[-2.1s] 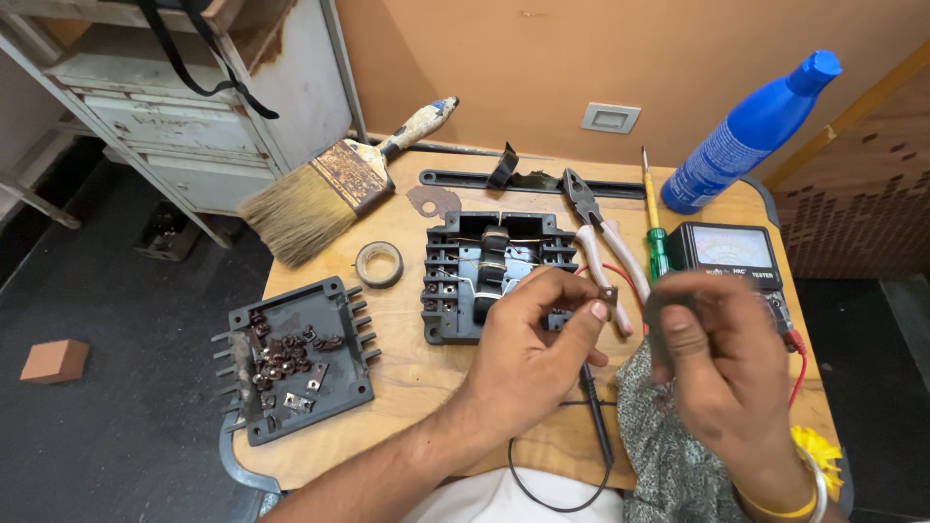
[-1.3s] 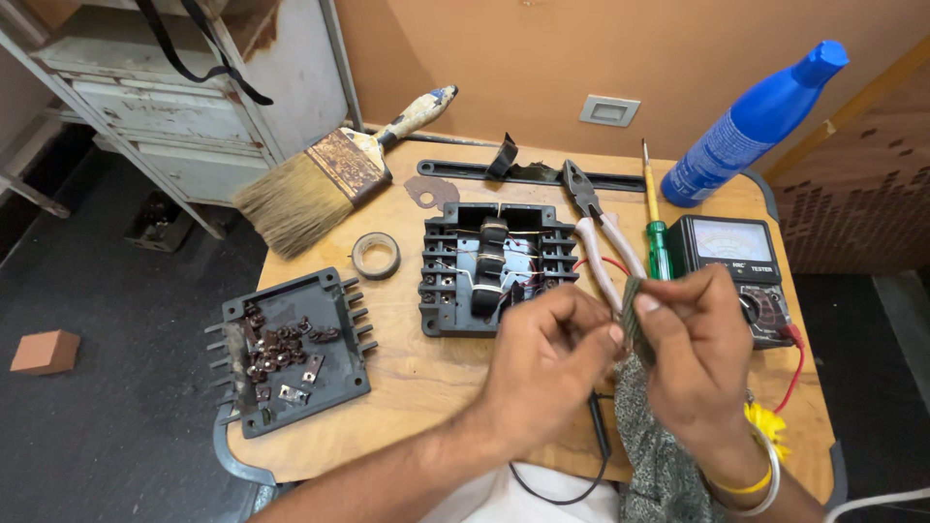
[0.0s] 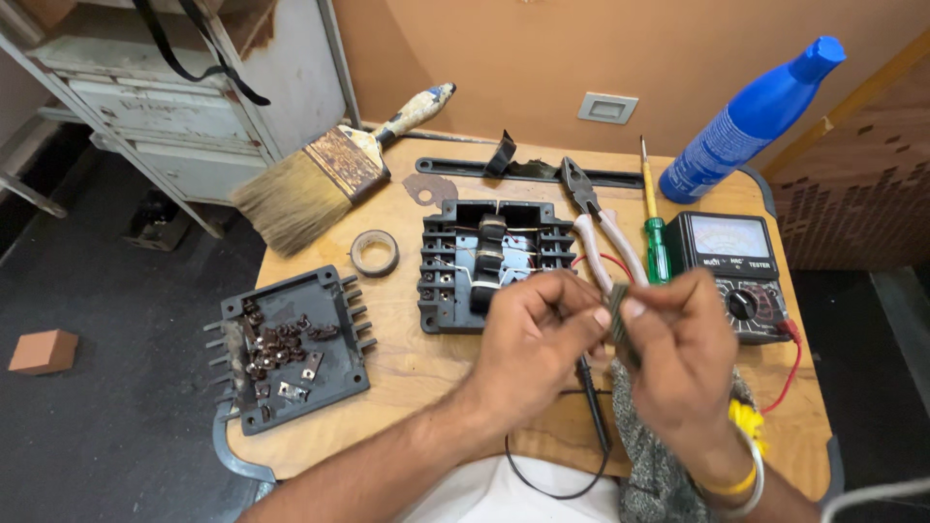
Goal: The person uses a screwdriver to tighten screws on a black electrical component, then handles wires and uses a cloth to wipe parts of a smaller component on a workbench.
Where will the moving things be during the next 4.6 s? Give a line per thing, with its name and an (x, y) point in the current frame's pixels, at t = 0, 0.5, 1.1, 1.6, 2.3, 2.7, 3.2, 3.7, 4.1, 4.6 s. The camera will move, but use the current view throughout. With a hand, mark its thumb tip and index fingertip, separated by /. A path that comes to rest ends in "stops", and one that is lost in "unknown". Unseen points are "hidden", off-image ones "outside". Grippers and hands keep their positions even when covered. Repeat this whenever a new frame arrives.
dark green sandpaper scrap: (619, 320) (622, 333) (634, 340) (642, 326) (630, 326) (608, 353) (626, 333) (619, 349) (678, 341) (642, 323)
small metal terminal plate: (611, 303) (610, 304) (596, 281) hidden hidden (608, 301) (610, 306) (612, 310) (641, 361) (622, 352)
left hand: (604, 315)/(601, 319) (609, 318)/(609, 322) (585, 294)/(585, 303) (616, 325)/(613, 329) (612, 325)/(608, 332) (607, 314)/(602, 322) (615, 333)/(608, 341) (608, 333)/(609, 337) (625, 365)/(621, 369) (607, 321)/(616, 332)
right hand: (634, 312)/(640, 310) (640, 313)/(647, 307) (646, 327)/(656, 321) (659, 314)/(669, 313) (641, 320)/(654, 317) (636, 325)/(645, 323) (637, 319)/(647, 317) (644, 320)/(656, 319) (700, 315)/(678, 305) (654, 348)/(641, 352)

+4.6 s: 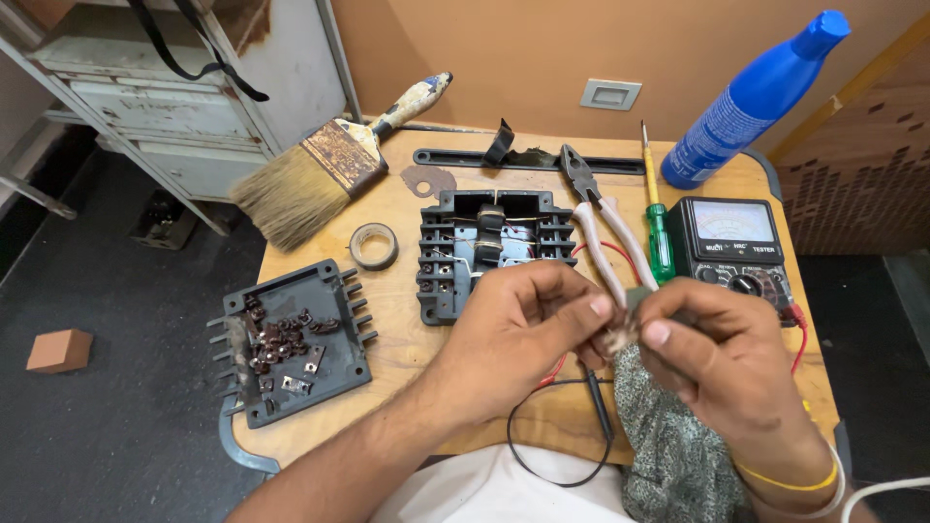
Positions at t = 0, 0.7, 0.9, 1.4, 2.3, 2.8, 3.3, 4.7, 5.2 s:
dark green sandpaper scrap: (639, 308) (637, 312) (631, 324) (625, 316) (636, 294) (646, 286) (637, 291) (620, 318) (678, 281)
small metal terminal plate: (619, 338) (619, 309) (618, 307) hidden hidden (632, 318) (622, 309) hidden (616, 293)
left hand: (602, 307)/(612, 318) (611, 320)/(621, 313) (611, 318)/(624, 313) (605, 301)/(619, 292) (614, 317)/(624, 309) (615, 325)/(628, 318) (609, 310)/(624, 302) (602, 310)/(616, 298) (599, 307)/(613, 307)
right hand: (652, 334)/(639, 338) (657, 292)/(664, 283) (657, 293)/(667, 286) (643, 289)/(655, 288) (654, 289)/(663, 286) (663, 282)/(668, 278) (652, 288)/(660, 283) (643, 300)/(652, 297) (711, 252)/(705, 244)

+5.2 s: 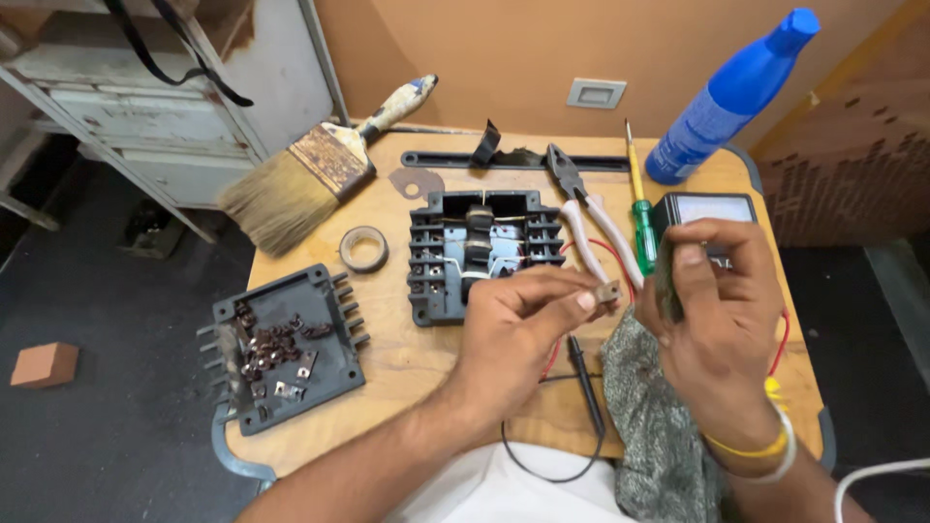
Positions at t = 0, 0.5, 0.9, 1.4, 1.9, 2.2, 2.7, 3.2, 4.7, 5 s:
dark green sandpaper scrap: (666, 280) (653, 298) (643, 310) (604, 318) (613, 302) (614, 310) (604, 332) (622, 318) hidden (596, 431)
small metal terminal plate: (606, 293) (598, 298) (588, 287) (593, 294) (595, 290) (597, 288) (599, 285) hidden (574, 260) (580, 266)
left hand: (590, 308)/(604, 308) (590, 287)/(597, 287) (579, 287)/(587, 282) (588, 301)/(595, 305) (596, 314)/(602, 315) (594, 317)/(599, 322) (587, 296)/(595, 302) (601, 317)/(602, 325) (556, 260)/(567, 262) (565, 268)/(577, 267)
right hand: (697, 252)/(691, 245) (617, 312)/(611, 306) (661, 289)/(650, 273) (627, 297)/(634, 291) (634, 283)/(637, 278) (633, 291)/(636, 284) (627, 311)/(631, 302) (645, 302)/(651, 293) (570, 386)/(571, 366) (635, 350)/(660, 305)

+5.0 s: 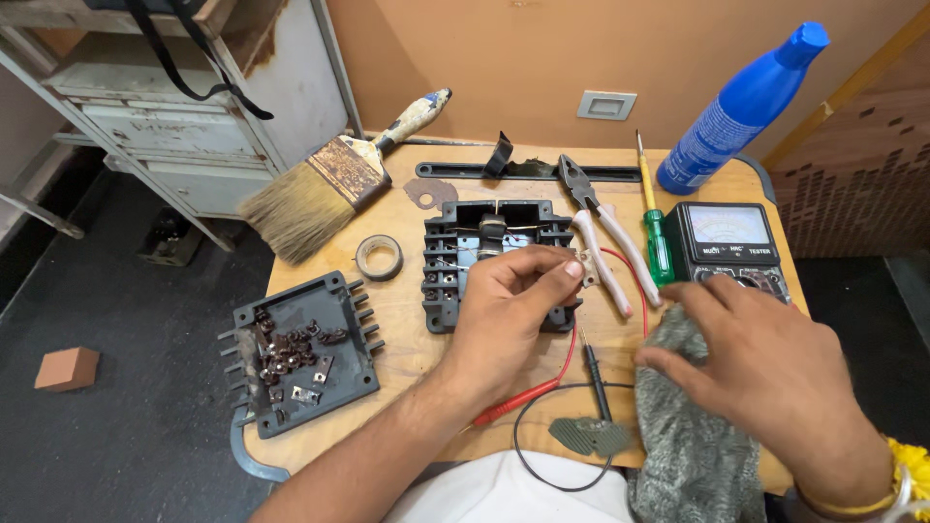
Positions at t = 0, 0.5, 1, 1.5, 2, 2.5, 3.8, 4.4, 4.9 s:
small metal terminal plate: (587, 270) hidden hidden hidden hidden hidden hidden (620, 364) (629, 368)
grey speckled cloth: (693, 436) (680, 429) (686, 437) (686, 440) (678, 433) (678, 441) (687, 416) (661, 402) (661, 402)
left hand: (572, 272)/(584, 271) (648, 335)/(653, 326) (661, 364)/(645, 365) (656, 347)/(658, 341) (653, 357)/(634, 335) (641, 345)/(642, 333) (610, 348)/(614, 334) (589, 376)/(618, 388) (591, 364)/(619, 337)
right hand: (644, 353)/(668, 308) (672, 359)/(684, 319) (665, 331)/(677, 326) (676, 353)/(677, 328) (680, 347)/(681, 319) (670, 355)/(682, 327) (695, 339)/(711, 314) (644, 387)/(646, 366) (652, 402)/(645, 378)

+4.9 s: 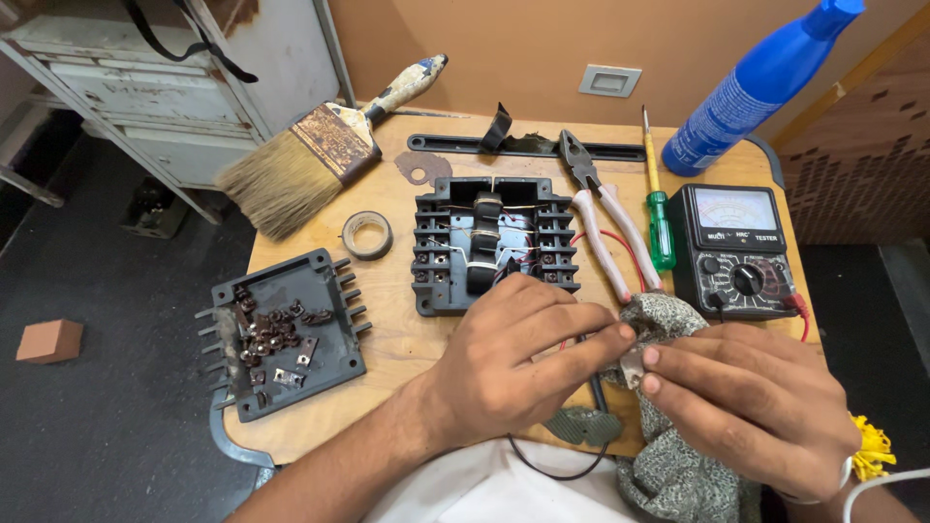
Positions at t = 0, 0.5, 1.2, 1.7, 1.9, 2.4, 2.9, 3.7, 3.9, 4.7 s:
small metal terminal plate: (632, 368) (597, 299) (568, 243) (563, 243) (560, 243) (548, 244) stops
left hand: (590, 360)/(623, 334) (570, 321)/(559, 306) (507, 265)/(511, 249) (518, 251)/(518, 245) (519, 253)/(517, 246) (515, 254)/(516, 244) (517, 254)/(515, 245) (516, 252)/(517, 245) (519, 253)/(517, 228) (259, 352)/(276, 336)
right hand: (654, 403)/(648, 378) (625, 309)/(626, 286) (587, 240)/(603, 229) (580, 243)/(611, 217) (590, 242)/(606, 219) (597, 255)/(596, 231) (618, 245)/(631, 225) (613, 250)/(626, 235) (610, 253)/(624, 235) (604, 248)/(623, 229)

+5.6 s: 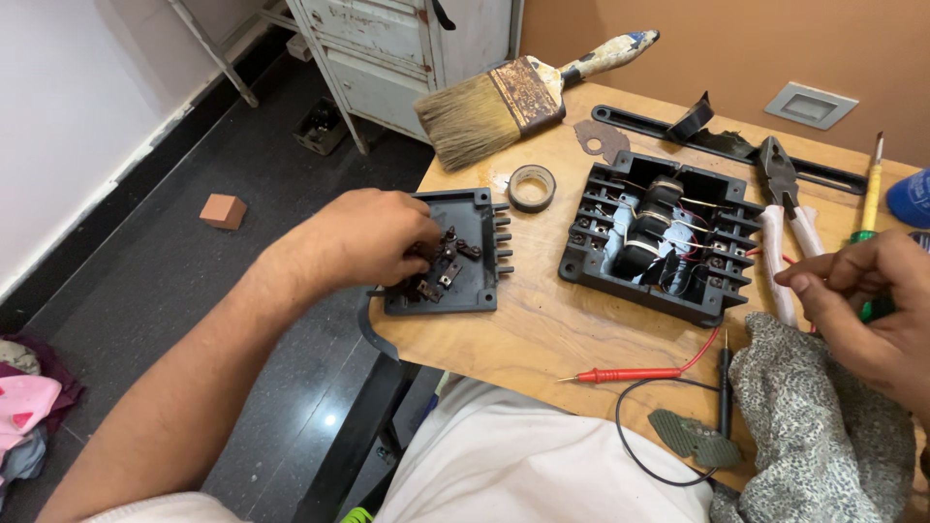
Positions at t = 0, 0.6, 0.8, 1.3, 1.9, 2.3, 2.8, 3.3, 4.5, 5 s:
grey speckled cloth: (818, 433) (818, 433) (818, 433) (818, 433) (835, 489) (866, 485) (823, 493) (838, 474) (824, 474) (862, 499)
small dark screw: hidden (582, 277) (683, 342) (772, 341) (780, 331) hidden hidden hidden hidden hidden
left hand: (418, 269)/(428, 254) (563, 280)/(564, 270) (654, 329)/(660, 329) (737, 331)/(759, 336) (764, 334)/(770, 332) (791, 359)/(795, 354) (808, 398)/(817, 387) (808, 342)/(817, 357) (866, 376)/(851, 362) (910, 428)/(907, 377)
right hand: (806, 279)/(831, 275) (780, 309)/(800, 294) (734, 348)/(756, 317) (782, 354)/(815, 324) (806, 390)/(839, 341) (904, 397)/(910, 365) (861, 389)/(882, 369) (876, 385)/(875, 354) (867, 392)/(870, 363) (885, 392)/(899, 389)

